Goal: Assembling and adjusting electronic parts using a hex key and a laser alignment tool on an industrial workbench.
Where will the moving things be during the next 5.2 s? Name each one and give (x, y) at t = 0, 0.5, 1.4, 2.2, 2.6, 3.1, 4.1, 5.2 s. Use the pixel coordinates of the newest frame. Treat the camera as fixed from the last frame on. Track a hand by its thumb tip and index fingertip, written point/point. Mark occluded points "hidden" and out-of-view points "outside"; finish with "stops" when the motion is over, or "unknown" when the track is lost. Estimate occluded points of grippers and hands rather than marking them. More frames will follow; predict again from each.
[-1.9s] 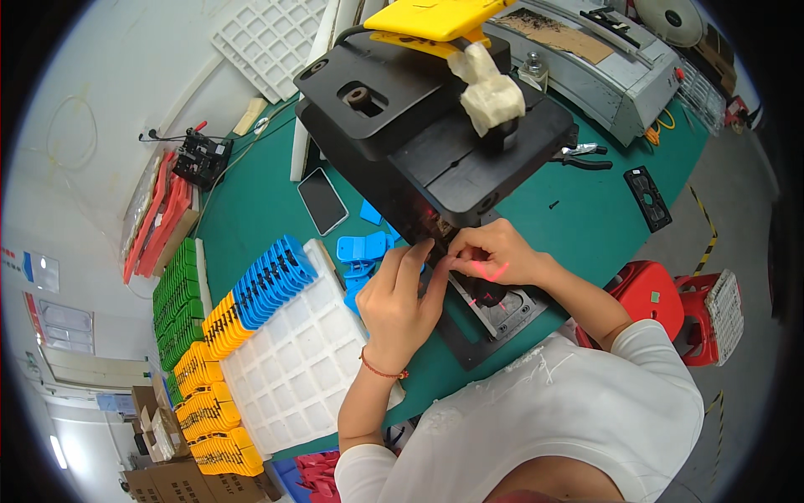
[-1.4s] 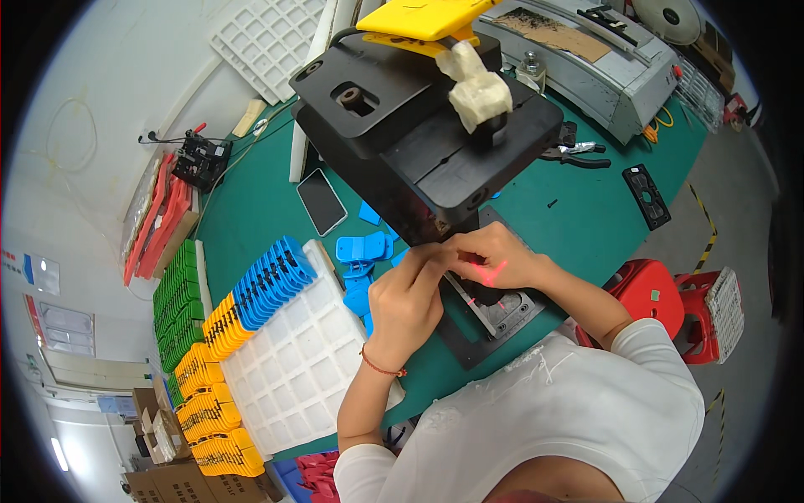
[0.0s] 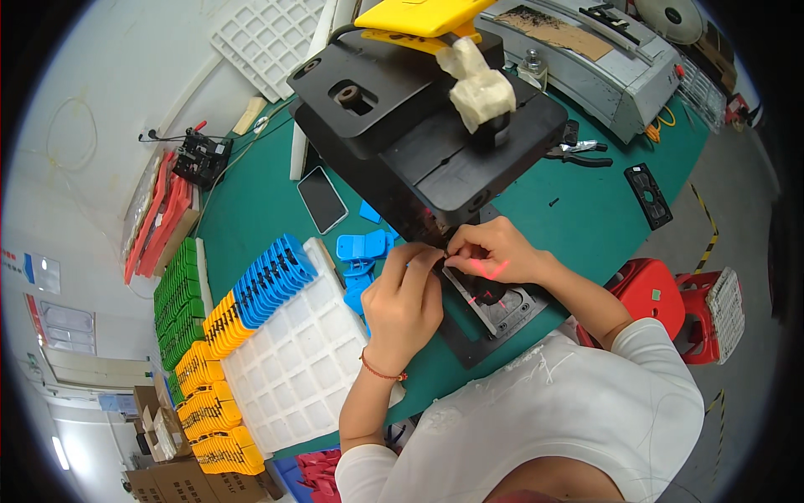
black L-shaped hex key: (445, 257) (446, 251) (449, 240) (445, 257) (443, 257) (446, 252) stops
left hand: (432, 270)/(440, 257) (445, 258)/(447, 247) (445, 257)/(440, 248) (446, 267)/(440, 258) (443, 257)/(439, 246) (430, 270)/(445, 262) (433, 275)/(449, 261) (433, 264)/(439, 256)
right hand: (453, 265)/(455, 255) (451, 268)/(454, 254) (448, 269)/(453, 256) (449, 271)/(457, 260) (451, 271)/(455, 260) (456, 263)/(452, 253) (467, 255)/(460, 246) (552, 214)/(544, 216)

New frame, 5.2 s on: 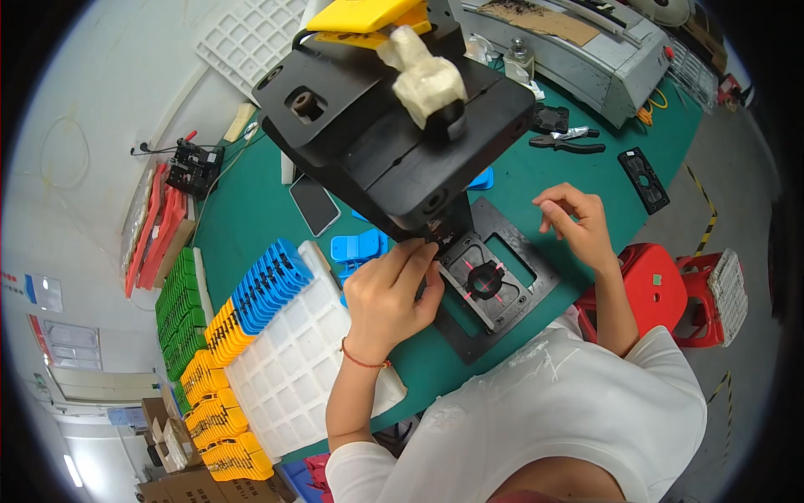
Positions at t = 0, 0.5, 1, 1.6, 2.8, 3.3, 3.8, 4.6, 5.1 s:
black L-shaped hex key: (438, 243) (436, 248) (443, 242) (435, 237) (447, 224) (609, 201) (647, 258) (607, 270) (594, 281)
small black screw: (547, 191) (547, 191) (547, 191) (547, 191) (547, 191) (547, 191) (528, 236) (476, 333) (514, 302)
left hand: (425, 261)/(431, 253) (414, 267)/(440, 256) (414, 270)/(433, 256) (426, 253)/(430, 249) (407, 273)/(406, 260) (532, 224)/(535, 212) (537, 191)/(539, 181) (468, 345)/(473, 339) (507, 306)/(508, 300)
right hand: (545, 204)/(537, 206) (543, 207)/(536, 208) (519, 220)/(512, 217) (446, 261)/(437, 254) (449, 245)/(450, 241) (612, 202)/(610, 195) (650, 260)/(651, 252) (605, 274)/(603, 266) (589, 285)/(588, 276)

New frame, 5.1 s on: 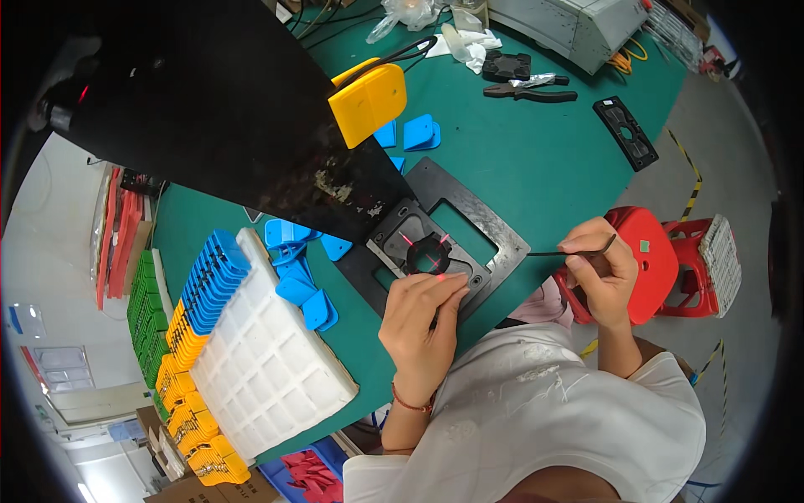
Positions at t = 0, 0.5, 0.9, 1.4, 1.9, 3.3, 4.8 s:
black L-shaped hex key: (574, 253) (573, 255) (574, 255) (573, 256) (535, 263) (495, 277) (448, 273)
left hand: (462, 288)/(460, 282) (464, 286)/(471, 278) (467, 285)/(474, 280) (454, 303)/(471, 284) (457, 304)/(477, 284) (442, 290)/(445, 274) (457, 283)/(430, 249)
right hand: (567, 257)/(566, 247) (566, 259)/(564, 247) (567, 261)/(565, 249) (566, 262)/(564, 249) (517, 274)/(518, 261) (486, 283)/(487, 271) (460, 292)/(456, 270)

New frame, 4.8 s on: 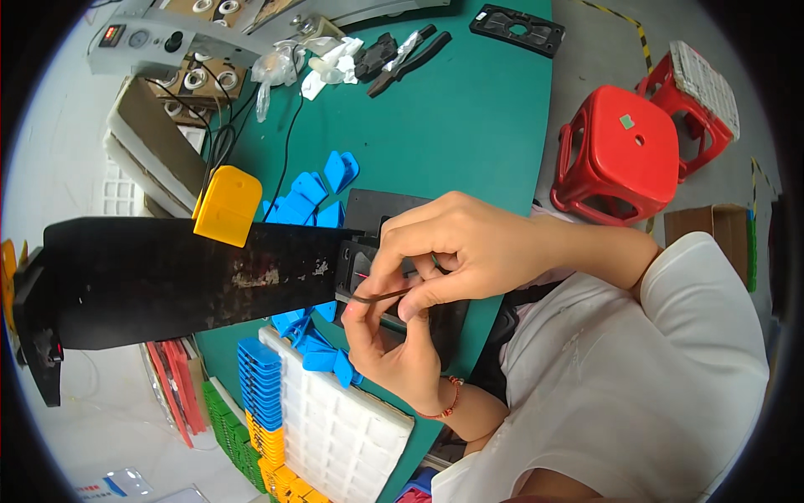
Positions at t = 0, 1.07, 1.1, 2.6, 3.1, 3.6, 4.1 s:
right hand: (410, 306)/(392, 289) (416, 308)/(406, 293) (416, 309)/(408, 293) (415, 312)/(402, 301) (413, 310)/(407, 292) (411, 312)/(402, 297) (414, 306)/(383, 294)

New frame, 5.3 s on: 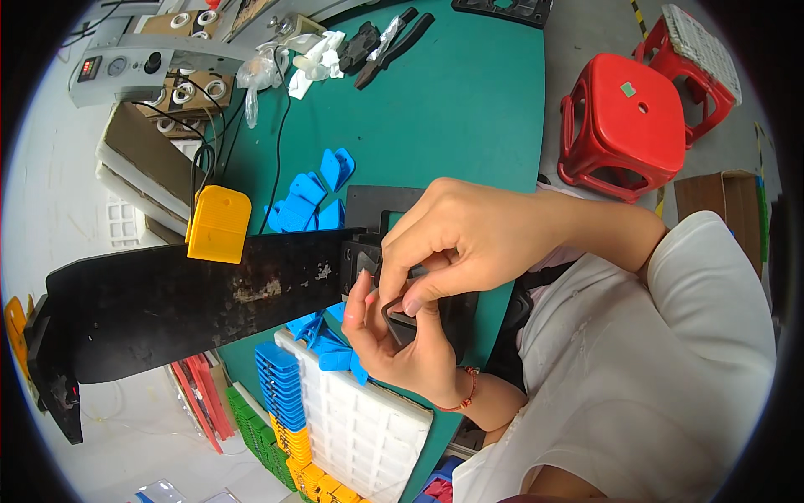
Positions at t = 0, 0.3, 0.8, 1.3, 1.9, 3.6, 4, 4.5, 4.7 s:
black L-shaped hex key: (392, 309) (391, 308) (408, 291) (469, 341) hidden (428, 295) (428, 290) (451, 289) (439, 275)
left hand: (423, 283)/(359, 281) (427, 282)/(365, 284) (429, 295)/(369, 301) (399, 338)/(372, 344) (461, 306)/(377, 318) (478, 290)/(426, 316) (477, 289)/(431, 321) stops
right hand: (419, 307)/(398, 305) (418, 305)/(405, 301) (426, 294)/(374, 287) (472, 311)/(435, 325) (447, 322)/(425, 308) (431, 306)/(429, 275) (432, 298)/(432, 273) (445, 324)/(458, 289) (429, 316)/(463, 286)

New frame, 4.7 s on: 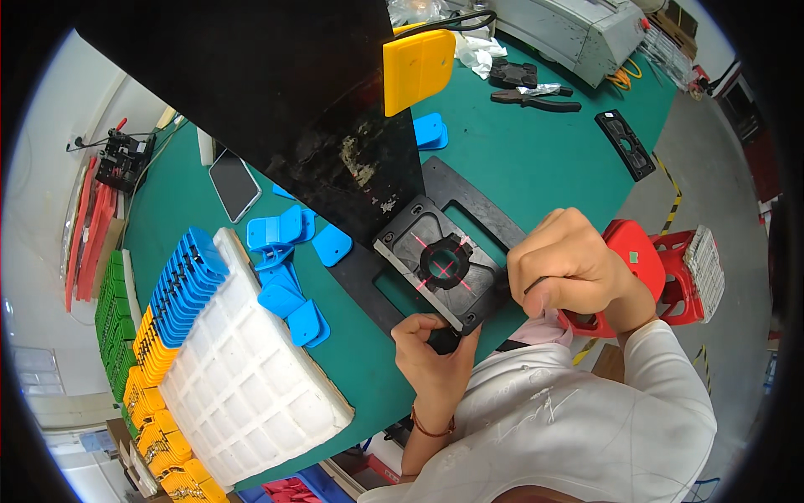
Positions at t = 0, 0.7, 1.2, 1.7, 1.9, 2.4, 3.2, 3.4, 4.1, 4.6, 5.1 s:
black L-shaped hex key: (536, 283) (530, 275) (528, 274) (519, 268) (523, 278) (547, 280) hidden hidden hidden hidden hidden
left hand: (476, 318)/(429, 323) (477, 318)/(432, 333) (478, 318)/(431, 333) (470, 320)/(428, 325) (475, 317)/(427, 322) (475, 323)/(431, 325) (479, 316)/(443, 318) (480, 315)/(445, 313) (405, 357)/(374, 326) (392, 223)/(389, 216) (382, 228)/(368, 218)
right hand: (515, 311)/(536, 303) (480, 287)/(502, 291) (477, 275)/(508, 291) (472, 282)/(498, 283) (479, 293)/(507, 288) (647, 343)/(610, 300) (352, 238)/(408, 235) (344, 233)/(402, 237) (349, 203)/(402, 207) (388, 223)/(387, 167) (410, 190)/(396, 168)

